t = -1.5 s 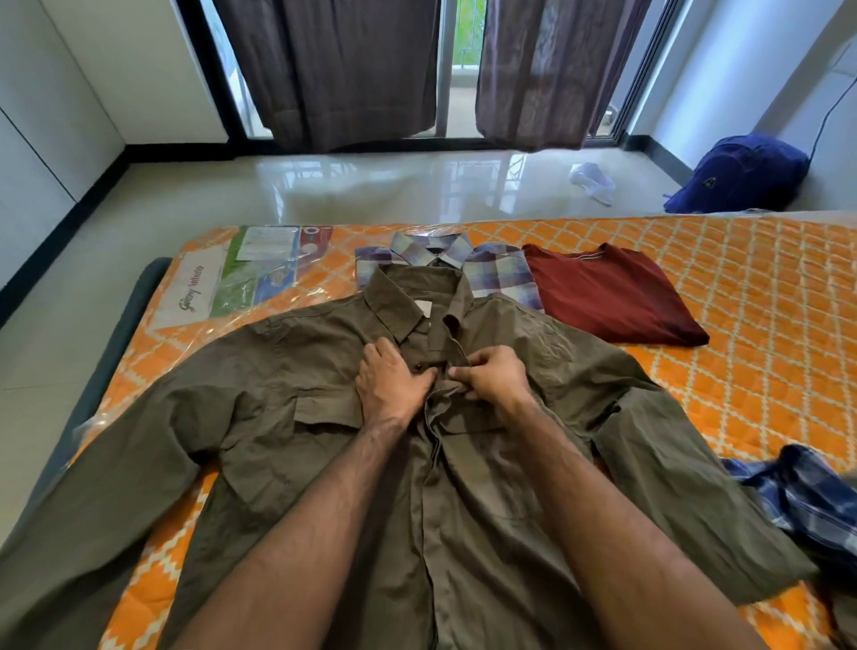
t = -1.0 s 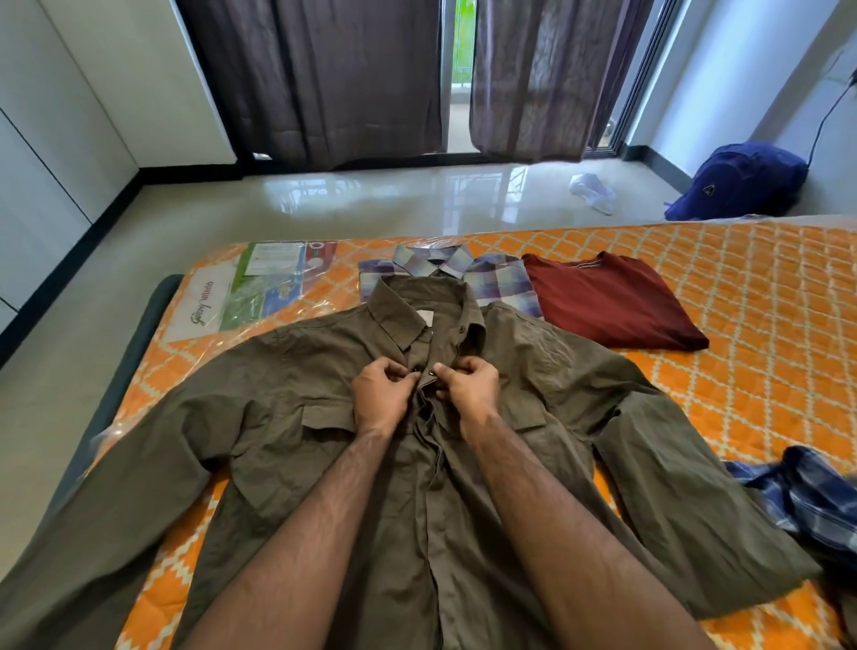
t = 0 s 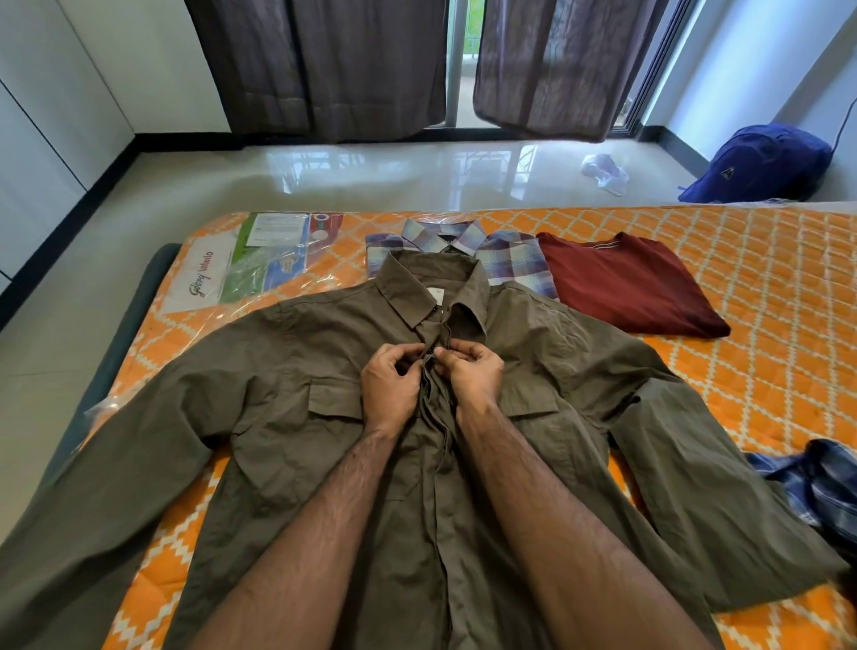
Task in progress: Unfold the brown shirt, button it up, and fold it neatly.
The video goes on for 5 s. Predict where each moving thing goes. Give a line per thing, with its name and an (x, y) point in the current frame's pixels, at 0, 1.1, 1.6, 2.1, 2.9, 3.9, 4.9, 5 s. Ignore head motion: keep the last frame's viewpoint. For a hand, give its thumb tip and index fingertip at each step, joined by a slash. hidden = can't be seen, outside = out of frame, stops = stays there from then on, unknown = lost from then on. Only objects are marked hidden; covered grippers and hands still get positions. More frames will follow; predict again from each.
olive-brown long-sleeved button-up shirt: (431, 466) (436, 452) (438, 443) (440, 455) (425, 456) (422, 608) hidden hidden
left hand: (420, 360)/(421, 346) (418, 320)/(417, 310) (432, 299)/(438, 290) (439, 317)/(443, 310) (313, 322)/(300, 280) (399, 359)/(431, 372) unknown
right hand: (435, 351)/(446, 344) (486, 301)/(490, 288) (463, 315)/(453, 306) (453, 325)/(452, 313) (473, 376)/(469, 362) (473, 302)/(449, 311) unknown

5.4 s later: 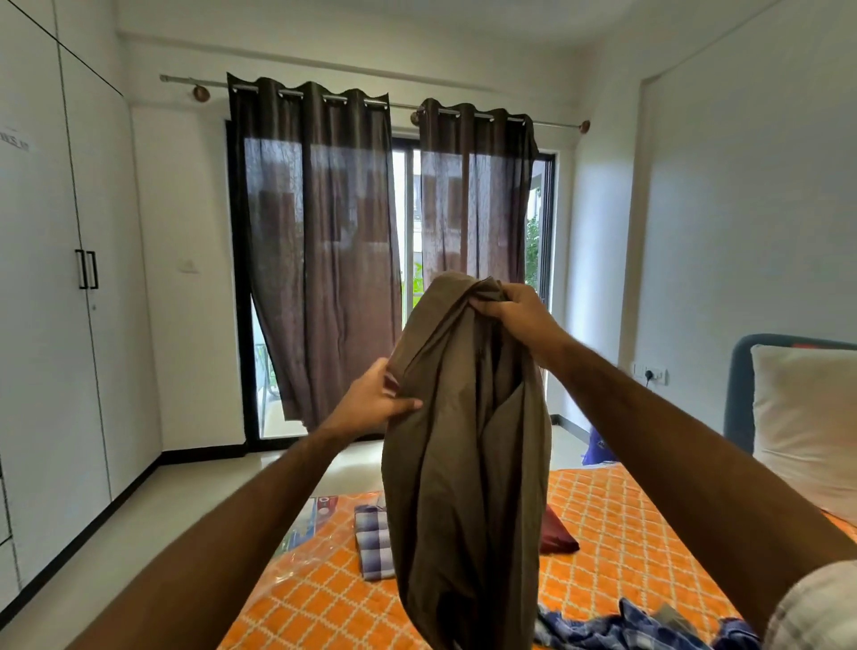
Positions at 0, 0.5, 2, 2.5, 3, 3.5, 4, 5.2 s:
olive-brown long-sleeved button-up shirt: (466, 462) (440, 467) (407, 575) (409, 589) (414, 598) (420, 617) outside (415, 646)
left hand: (423, 406)/(407, 375) (336, 327)/(333, 333) (311, 469)/(307, 465) (337, 537)/(330, 506) outside outside outside outside
right hand: (470, 302)/(469, 302) (524, 310)/(534, 308) (503, 458)/(498, 457) (475, 517)/(477, 494) outside outside outside outside

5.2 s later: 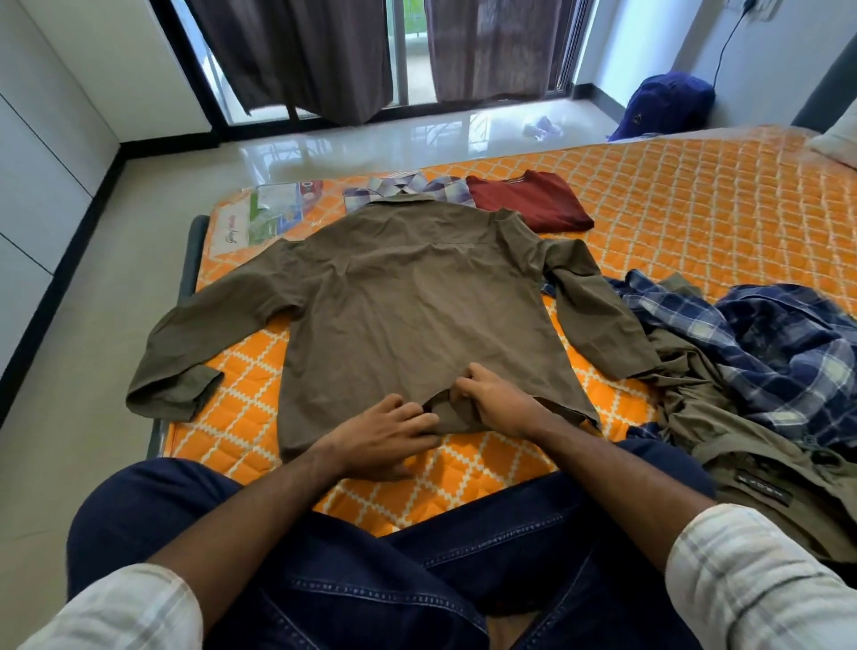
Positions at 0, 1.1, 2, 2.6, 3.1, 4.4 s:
olive-brown long-sleeved button-up shirt: (415, 315) (421, 315) (424, 329) (420, 331) (420, 330) (427, 299)
left hand: (409, 464)/(430, 440) (434, 476)/(422, 465) (318, 477)/(333, 446) (263, 455)/(303, 441) (352, 495)/(352, 469) (544, 273)/(518, 244)
right hand: (465, 404)/(455, 400) (472, 433)/(457, 412) (447, 501)/(438, 467) (461, 453)/(440, 434) (454, 485)/(435, 452) (579, 296)/(588, 293)

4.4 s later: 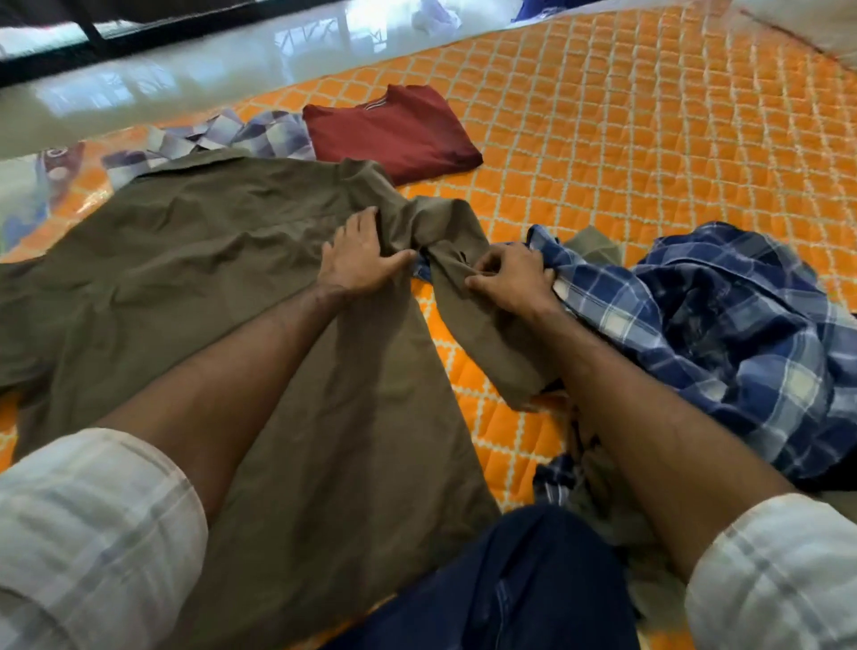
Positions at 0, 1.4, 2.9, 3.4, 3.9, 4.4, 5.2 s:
olive-brown long-sleeved button-up shirt: (241, 328) (228, 341) (165, 368) (155, 387) (144, 385) (128, 401) (128, 431)
left hand: (411, 253)/(372, 211) (427, 282)/(404, 260) (298, 274)/(298, 247) (232, 324)/(235, 288) (235, 327)/(225, 301) (258, 379)/(218, 366) (281, 528)/(261, 502)
right hand: (462, 279)/(476, 271) (466, 485)/(492, 467) (348, 549)/(314, 449) (270, 578)/(257, 473) (279, 558)/(262, 494) (278, 616)/(259, 543) (358, 566)/(386, 533)

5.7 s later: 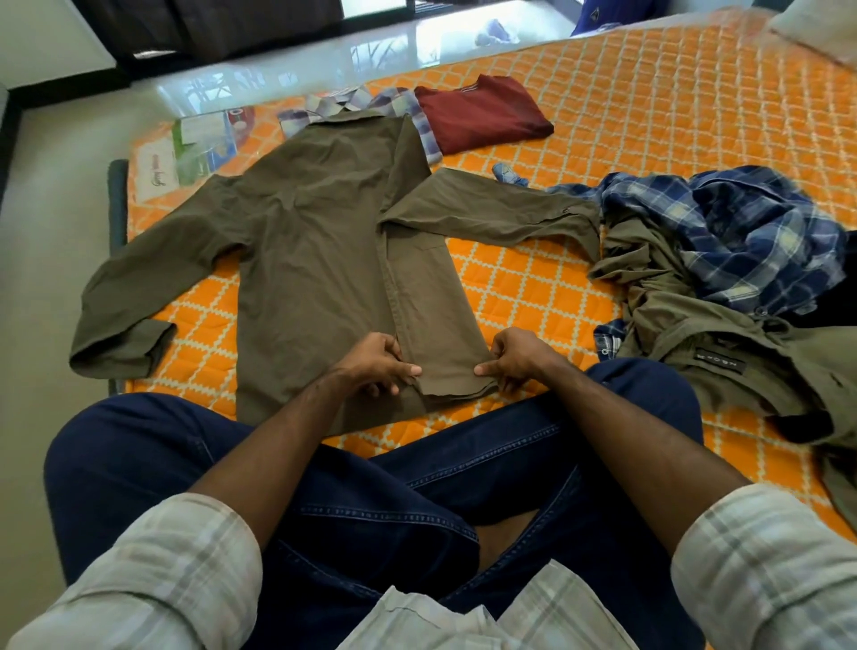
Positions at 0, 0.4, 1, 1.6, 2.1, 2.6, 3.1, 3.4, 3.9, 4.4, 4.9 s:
olive-brown long-sleeved button-up shirt: (332, 268) (332, 269) (332, 266) (332, 261) (331, 262) (338, 254) (333, 255) (332, 243) (339, 246) (345, 237) (348, 249)
left hand: (421, 372)/(400, 362) (416, 357)/(400, 362) (431, 389)/(411, 396) (433, 400)/(410, 403) (381, 244)/(370, 235) (383, 229)/(380, 214) (382, 230)/(379, 222) (391, 229)/(388, 217) (392, 221)/(404, 233) (383, 212)/(385, 209) (360, 222)/(359, 221)
right hand: (474, 371)/(494, 367) (479, 348)/(493, 357) (472, 386)/(492, 374) (432, 401)/(449, 381) (438, 273)/(437, 269) (387, 146)/(396, 147) (363, 157)/(376, 154) (441, 171)/(450, 156) (540, 254)/(537, 225) (537, 223)/(529, 230) (410, 329)/(429, 335)

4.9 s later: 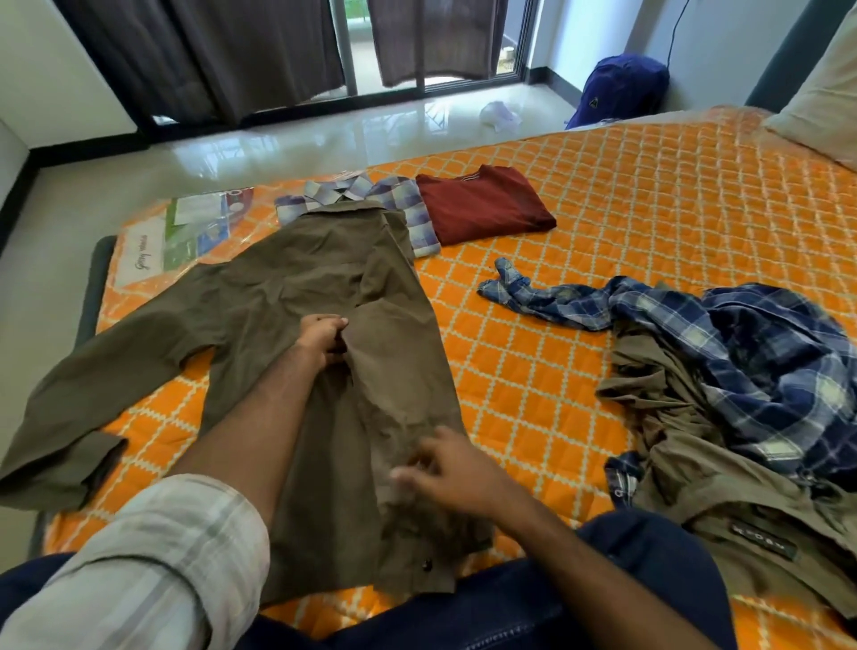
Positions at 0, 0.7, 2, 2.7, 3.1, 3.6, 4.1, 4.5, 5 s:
olive-brown long-sleeved button-up shirt: (328, 362) (319, 349) (325, 366) (326, 390) (326, 389) (324, 358) (323, 344) (321, 351) (314, 376)
left hand: (348, 322)/(346, 321) (345, 324)/(332, 329) (396, 365)/(389, 328) (426, 503)/(420, 430) (363, 394)/(356, 366) (339, 335)/(341, 329) (331, 338)/(342, 331) (323, 360)/(336, 329) (248, 421)/(237, 380)
right hand: (387, 483)/(413, 473) (373, 245)/(384, 258) (445, 386)/(456, 377) (456, 511)/(467, 463) (399, 444)/(405, 389) (364, 313)/(354, 279) (355, 282)/(368, 253) (355, 280)/(377, 251) (263, 465)/(284, 412)

